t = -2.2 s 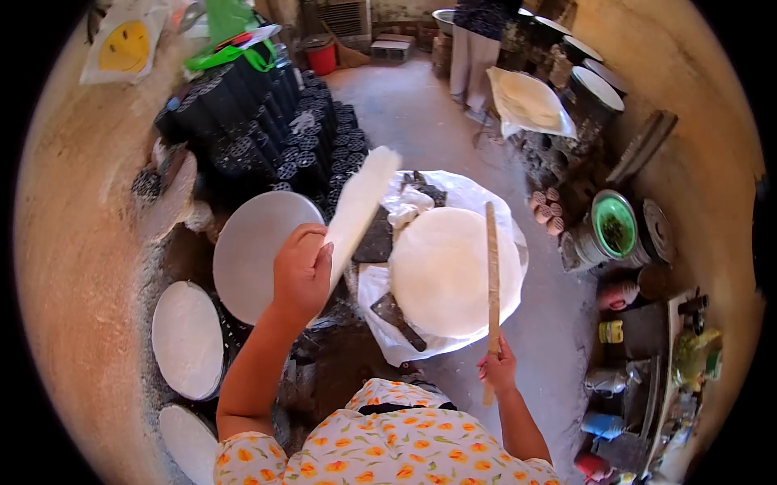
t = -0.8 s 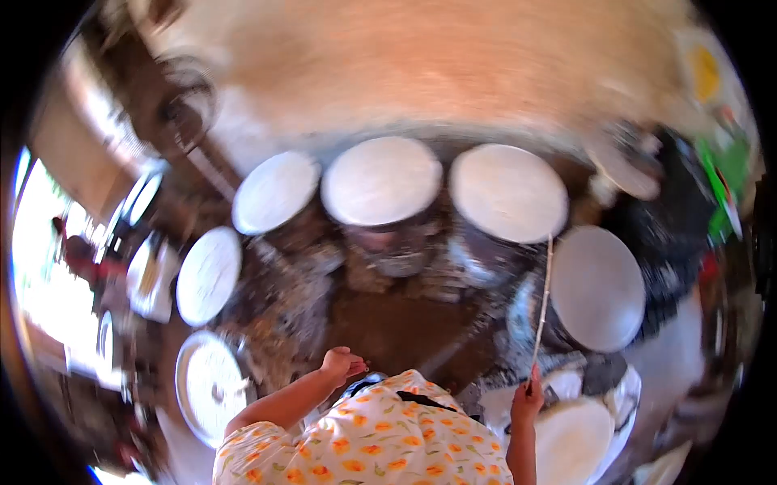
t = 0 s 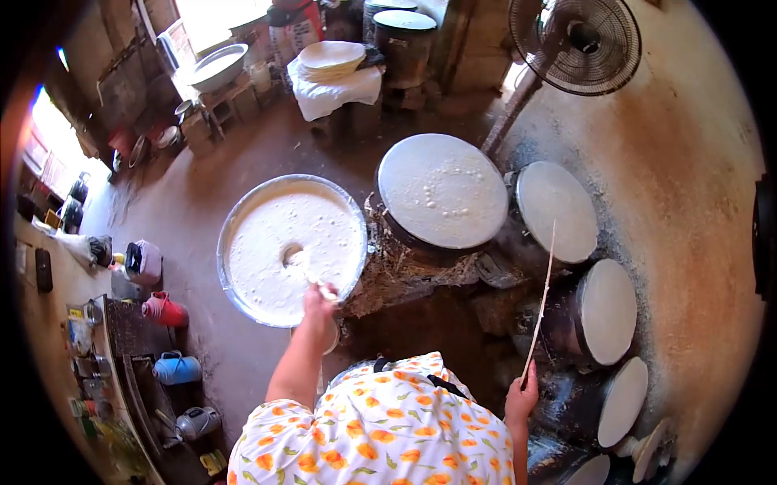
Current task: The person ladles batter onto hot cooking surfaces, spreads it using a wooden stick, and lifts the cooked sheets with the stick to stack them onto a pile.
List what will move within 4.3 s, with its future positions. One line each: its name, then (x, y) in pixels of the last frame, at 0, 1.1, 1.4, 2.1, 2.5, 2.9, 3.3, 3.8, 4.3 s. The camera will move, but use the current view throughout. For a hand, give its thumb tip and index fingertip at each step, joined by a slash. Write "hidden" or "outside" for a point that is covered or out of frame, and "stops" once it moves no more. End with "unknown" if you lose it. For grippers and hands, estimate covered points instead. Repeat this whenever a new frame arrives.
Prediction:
flat wooden stick: (543, 303) (517, 294) (510, 288) (503, 289) (556, 346) (604, 457) outside outside outside
metal ladle with wooden handle: (312, 278) (269, 277) (197, 274) (292, 272) (644, 322) hidden hidden hidden hidden
left hand: (314, 281)/(322, 283) (257, 287)/(281, 273) (209, 301)/(231, 279) (284, 286)/(292, 283) (518, 310)/(518, 314) (619, 448)/(616, 451) outside outside outside
right hand: (516, 383)/(527, 365) (510, 369)/(515, 350) (508, 363)/(512, 344) (508, 368)/(513, 348) (525, 429)/(543, 413) outside outside outside outside

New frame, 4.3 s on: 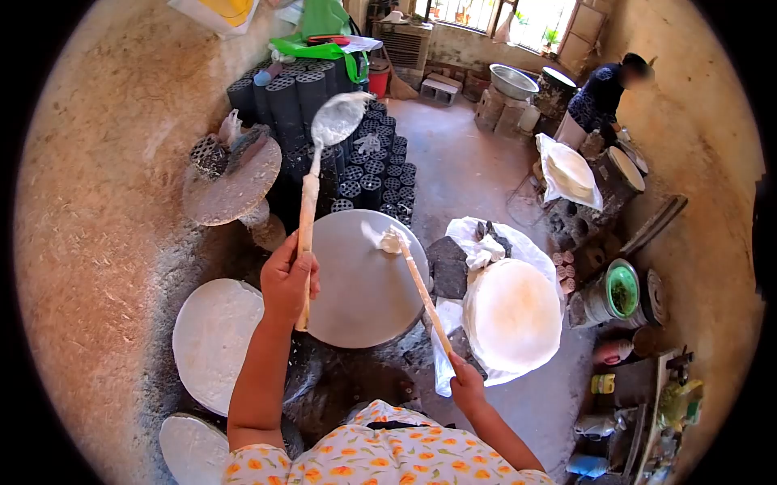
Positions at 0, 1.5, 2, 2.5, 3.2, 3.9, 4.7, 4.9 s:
flat wooden stick: (425, 296) (360, 261) (357, 254) (341, 291) (351, 281) (404, 339) (358, 355) (413, 353)
metal ladle with wooden handle: (308, 209) (270, 285) (259, 295) (263, 316) (264, 349) (281, 373) (252, 404) (254, 401)
left hand: (309, 256)/(308, 234) (264, 322)/(278, 312) (260, 333)/(270, 324) (270, 355)/(276, 341) (274, 390)/(281, 371) (290, 409)/(297, 394) (258, 438)/(268, 430) (260, 435)/(270, 428)
right hand: (456, 377)/(452, 355) (401, 319)/(390, 295) (407, 307)/(392, 286) (417, 309)/(396, 297) (434, 303)/(411, 293) (480, 360)/(464, 352) (412, 409)/(393, 396) (453, 410)/(436, 396)

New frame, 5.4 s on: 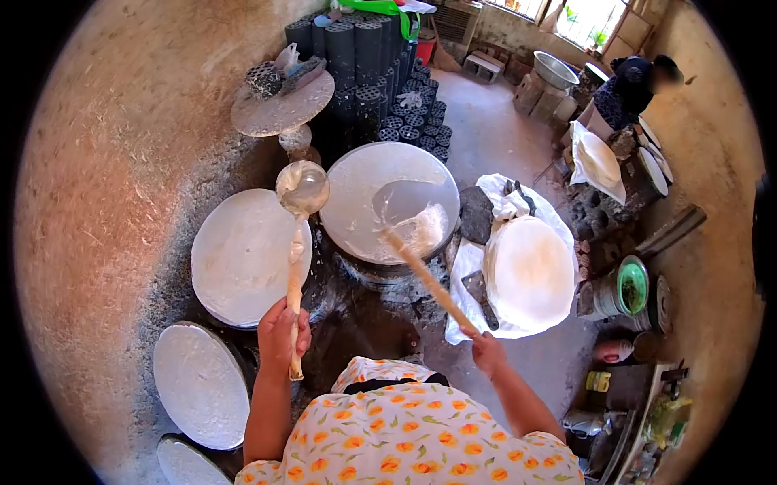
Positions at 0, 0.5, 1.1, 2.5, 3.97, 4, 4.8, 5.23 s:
flat wooden stick: (429, 280) (442, 241) (434, 206) (439, 202) (389, 216) (394, 208) (399, 247) (347, 263)
metal ladle with wooden handle: (296, 267) (327, 239) (343, 245) (334, 256) (342, 289) (345, 288) (283, 271) (183, 439)
left hand: (291, 308)/(303, 304) (308, 299)/(318, 293) (314, 308)/(322, 294) (320, 305)/(330, 304) (322, 326)/(335, 317) (322, 326)/(337, 317) (254, 334)/(268, 314) (209, 473)/(207, 450)
right hand: (474, 343)/(461, 324) (489, 295)/(475, 281) (472, 263)/(464, 239) (462, 263)/(452, 239) (462, 305)/(449, 282) (461, 302)/(448, 278) (456, 297)/(442, 275) (418, 311)/(397, 292)

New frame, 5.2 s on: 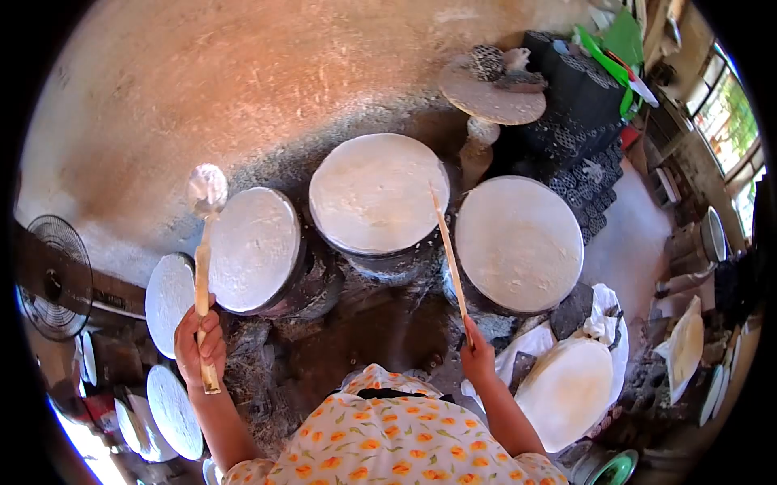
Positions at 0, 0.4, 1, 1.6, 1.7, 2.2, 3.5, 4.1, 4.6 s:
flat wooden stick: (452, 263) (338, 226) (278, 200) (283, 188) (281, 174) (626, 194) (449, 232) (281, 287) (209, 332)
metal ladle with wooden handle: (202, 275) (117, 370) outside (264, 483) (263, 480) hidden (263, 480) (263, 480) outside
thin round pancake sheet: (378, 193) (378, 193) (378, 193) (377, 190) (377, 187) (533, 198) (566, 392) stops
left hand: (191, 311)/(209, 297) (131, 402)/(132, 386) outside (263, 478)/(266, 475) (263, 470)/(265, 469) (265, 378)/(265, 379) (298, 444)/(300, 443) (272, 484)/(282, 472) outside
right hand: (468, 346)/(468, 318) (380, 301)/(379, 284) (319, 239)/(315, 217) (321, 215)/(323, 201) (323, 210)/(324, 196) (559, 265)/(580, 229) (483, 329)/(481, 305) (311, 320)/(307, 302) (261, 365)/(237, 347)

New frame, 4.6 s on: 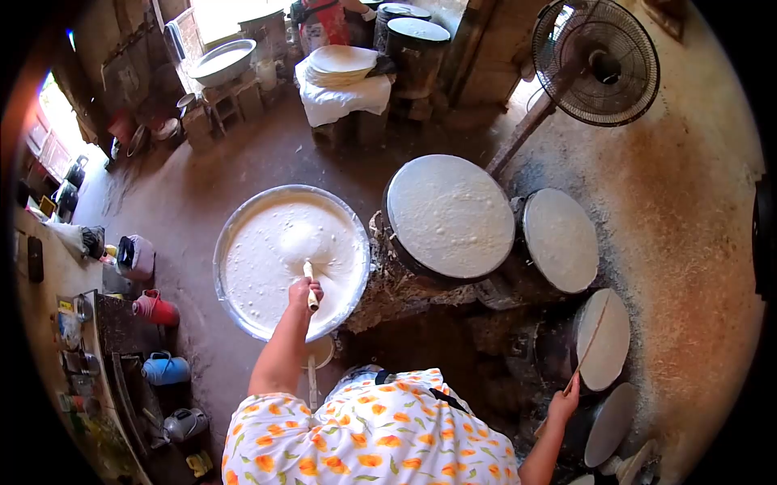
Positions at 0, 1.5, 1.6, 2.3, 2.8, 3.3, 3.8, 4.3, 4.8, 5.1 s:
flat wooden stick: (589, 343) (536, 290) (539, 291) (611, 386) (600, 460) (588, 466) (590, 464) (607, 452) (607, 452) (625, 425)
metal ladle with wooden handle: (308, 276) (283, 295) (318, 276) (643, 365) (631, 441) (625, 434) (657, 429) (665, 411) (654, 391) (654, 388)
left hand: (311, 278)/(310, 280) (280, 311)/(286, 310) (311, 299)/(317, 297) (625, 373)/(621, 381) (621, 442)/(618, 445) (615, 426)/(622, 425) (647, 420)/(656, 420) (661, 404)/(658, 408) (643, 393)/(642, 395) (642, 390)/(641, 392)
right hand: (562, 394)/(577, 373) (530, 353)/(537, 330) (529, 360)/(536, 337) (563, 445)/(583, 434) (555, 484)/(574, 480) (550, 481)/(565, 480) (553, 478)/(568, 477) (577, 464)/(589, 461) (579, 461)/(591, 459) (599, 441)/(609, 436)

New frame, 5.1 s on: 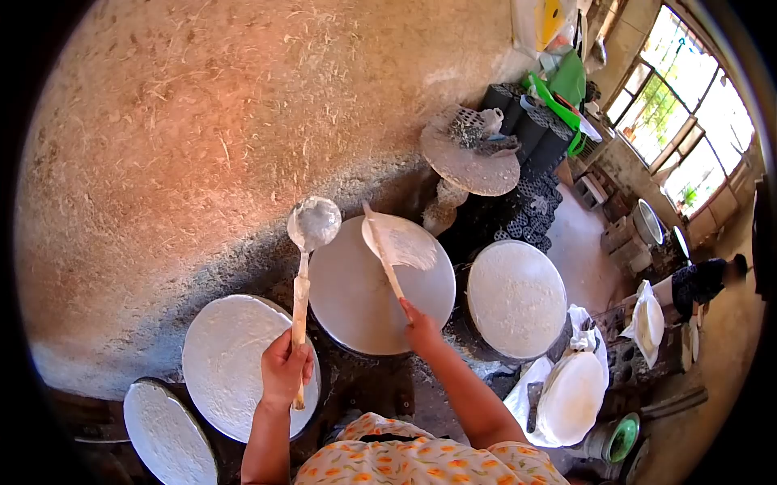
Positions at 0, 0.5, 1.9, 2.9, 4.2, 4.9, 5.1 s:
flat wooden stick: (386, 261) (388, 269) (393, 289) (393, 327) (365, 357) (421, 368) (448, 321)
metal ladle with wooden handle: (301, 297) (294, 305) (280, 348) (302, 389) (271, 413) (300, 394) (309, 390)
left hand: (306, 345)/(309, 344) (300, 352)/(305, 350) (297, 388)/(302, 392) (327, 421)/(334, 427) (281, 449)/(286, 451) (311, 435)/(316, 434) (318, 431)/(324, 434)
right hand: (412, 327)/(403, 302) (422, 336)/(414, 312) (445, 320)/(428, 305) (474, 328)/(452, 322) (413, 418)/(405, 403) (469, 419)/(457, 407) (474, 381)/(466, 365)

